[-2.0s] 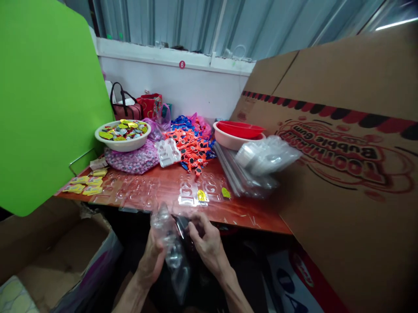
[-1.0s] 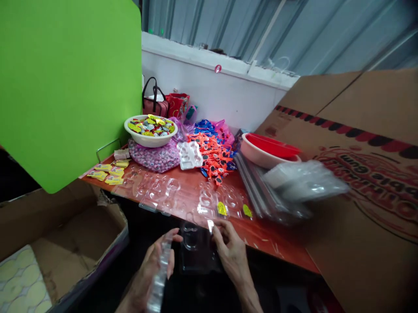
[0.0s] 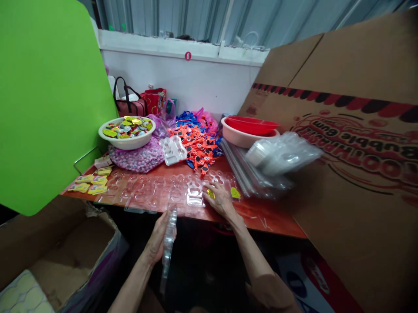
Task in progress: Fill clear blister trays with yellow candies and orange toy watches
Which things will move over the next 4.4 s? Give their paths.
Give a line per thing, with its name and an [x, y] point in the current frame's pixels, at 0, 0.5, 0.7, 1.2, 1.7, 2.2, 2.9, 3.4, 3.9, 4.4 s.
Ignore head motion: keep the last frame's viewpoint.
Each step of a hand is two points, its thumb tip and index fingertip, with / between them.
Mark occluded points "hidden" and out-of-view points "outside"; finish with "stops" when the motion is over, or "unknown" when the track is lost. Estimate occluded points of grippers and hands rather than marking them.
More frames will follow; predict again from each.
stack of clear blister trays: [168, 246] [169, 241] [169, 244] [154, 248] [139, 246] [115, 252] [152, 230] [175, 216] [173, 213] [177, 220]
clear blister tray: [217, 188] [222, 193] stops
clear blister tray: [242, 187] [248, 196] stops
yellow candy cup: [211, 194] [215, 200] stops
yellow candy cup: [235, 193] [242, 202] stops
left hand: [172, 213]/[180, 211] [174, 207]/[183, 213] [177, 208]/[184, 210] [157, 221]/[161, 209] [144, 212]/[164, 207] [121, 227]/[132, 208] unknown
right hand: [204, 192]/[203, 186] [209, 198]/[209, 193] [212, 196]/[212, 193] [167, 196]/[167, 191] [179, 195]/[177, 191] [152, 195]/[153, 187] [152, 209]/[149, 203] [191, 191]/[190, 192] [188, 200]/[189, 198] [185, 199]/[185, 201]

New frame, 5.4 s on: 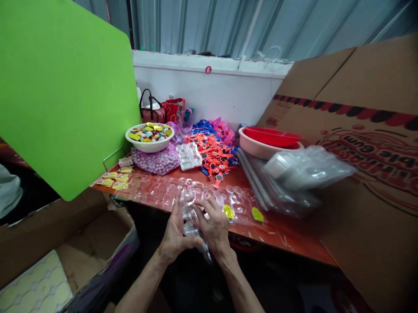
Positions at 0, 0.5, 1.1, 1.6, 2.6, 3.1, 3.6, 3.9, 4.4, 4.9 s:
stack of clear blister trays: [193, 224] [192, 219] [191, 229] [185, 217] [204, 156] [202, 148] [209, 145] stops
yellow candy cup: hidden hidden hidden hidden hidden hidden hidden hidden [159, 158] [150, 167]
yellow candy cup: hidden hidden hidden hidden hidden hidden hidden [162, 134] [159, 158] [150, 167]
left hand: [202, 240]/[179, 190] [183, 224]/[164, 191] [178, 214]/[165, 193] [161, 208]/[171, 197] unknown
right hand: [195, 205]/[193, 206] [211, 204]/[212, 210] [181, 220]/[178, 219] [198, 196]/[201, 203] [223, 144]/[223, 151] [196, 135]/[195, 135] [154, 139]/[156, 135] [160, 133]/[160, 132] [155, 143]/[156, 142] [168, 133]/[170, 134]

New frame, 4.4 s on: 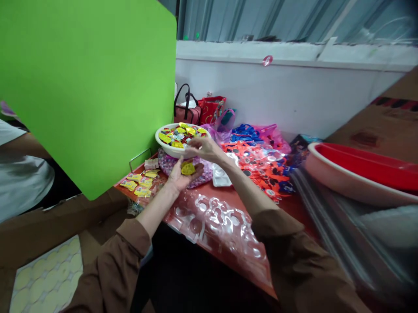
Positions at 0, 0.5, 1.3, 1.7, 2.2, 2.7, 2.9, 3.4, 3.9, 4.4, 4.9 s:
yellow candy cup: hidden [206, 142] [284, 249] [241, 244] hidden hidden hidden [234, 245] stops
yellow candy cup: [188, 169] [177, 179] [204, 297] [193, 296] [207, 281] [207, 231] [195, 223] stops
yellow candy cup: [188, 169] [177, 180] [180, 253] outside [178, 298] [174, 281] [167, 274] [173, 277] [170, 205] [160, 205] [161, 206]
left hand: [182, 156]/[193, 157] [181, 170]/[184, 170] [213, 299]/[207, 276] [197, 290]/[199, 272] [209, 280]/[200, 252] [179, 247]/[188, 251] [170, 244]/[180, 247] [170, 237]/[185, 243] [156, 233]/[174, 230] [150, 224]/[163, 218] [175, 248]/[185, 244]
right hand: [187, 150]/[187, 147] [205, 139]/[207, 140] [292, 250]/[282, 242] [242, 241]/[238, 240] [220, 257]/[216, 244] [206, 226]/[204, 230] [201, 217]/[202, 219] [171, 279]/[163, 269] [174, 198]/[175, 200] [163, 205]/[165, 205] [259, 205]/[273, 208]

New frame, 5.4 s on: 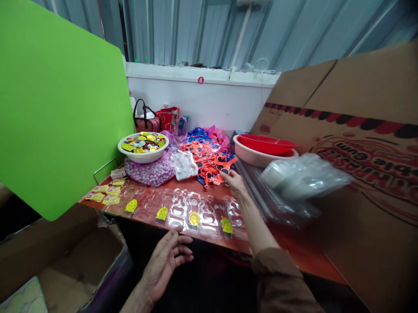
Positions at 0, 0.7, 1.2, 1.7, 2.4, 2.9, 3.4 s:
orange toy watch: [226, 171] [189, 238] [203, 264] [205, 273] [209, 276] [212, 274] [218, 271]
left hand: [178, 234]/[183, 229] [187, 226]/[190, 233] [200, 233]/[199, 231] [201, 240]/[197, 228] [206, 250]/[210, 246] [210, 259]/[213, 253] [220, 256]/[224, 251]
right hand: [217, 169]/[223, 174] [206, 249]/[206, 241] [214, 268]/[206, 267] [210, 256]/[205, 256] [210, 251]/[211, 243] [211, 251]/[207, 245] [214, 252]/[211, 251]

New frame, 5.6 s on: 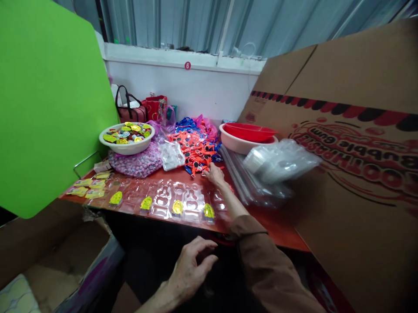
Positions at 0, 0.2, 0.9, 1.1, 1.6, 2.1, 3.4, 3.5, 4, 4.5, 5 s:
orange toy watch: [206, 171] [206, 168] [191, 234] [185, 237] [178, 236] [178, 230] [191, 249] [191, 249] [195, 253] [198, 246] [206, 253]
left hand: [216, 257]/[220, 248] [208, 251]/[212, 244] [192, 210]/[199, 206] [190, 213]/[191, 210] [183, 213]/[178, 210] [178, 209]/[177, 209] [191, 217]/[183, 203] [192, 218]/[186, 206] [193, 226]/[194, 221] [196, 230]/[198, 230] [206, 237]/[209, 232]
right hand: [207, 172]/[208, 169] [205, 168]/[204, 166] [186, 204]/[189, 208] [194, 210]/[190, 199] [193, 256]/[178, 250] [185, 251]/[173, 247] [197, 235]/[193, 244] [198, 234]/[195, 246] [196, 234]/[196, 246] [199, 230]/[198, 218] [208, 234]/[204, 230]

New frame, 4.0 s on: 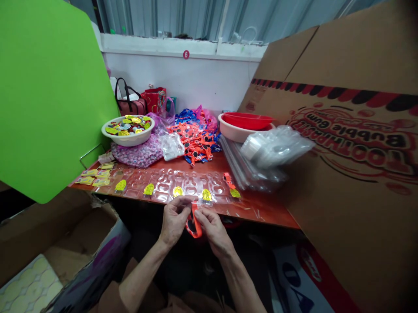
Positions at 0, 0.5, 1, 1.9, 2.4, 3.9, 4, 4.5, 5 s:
orange toy watch: [193, 224] [196, 220] [202, 224] [203, 227] [216, 203] [210, 224] [210, 224] [199, 193] [194, 167]
left hand: [192, 205]/[193, 202] [194, 209]/[196, 209] [203, 214]/[206, 210] [206, 220]/[196, 213] [193, 213]/[190, 210] [216, 228]/[212, 220] [215, 230]/[210, 220] [193, 218]/[191, 217] [187, 188]/[186, 188]
right hand: [194, 210]/[194, 222] [197, 209]/[196, 200] [205, 211]/[202, 208] [206, 226]/[200, 217] [215, 202]/[214, 196] [212, 224]/[209, 221] [211, 224]/[208, 221] [198, 189]/[199, 187] [194, 165]/[196, 165]

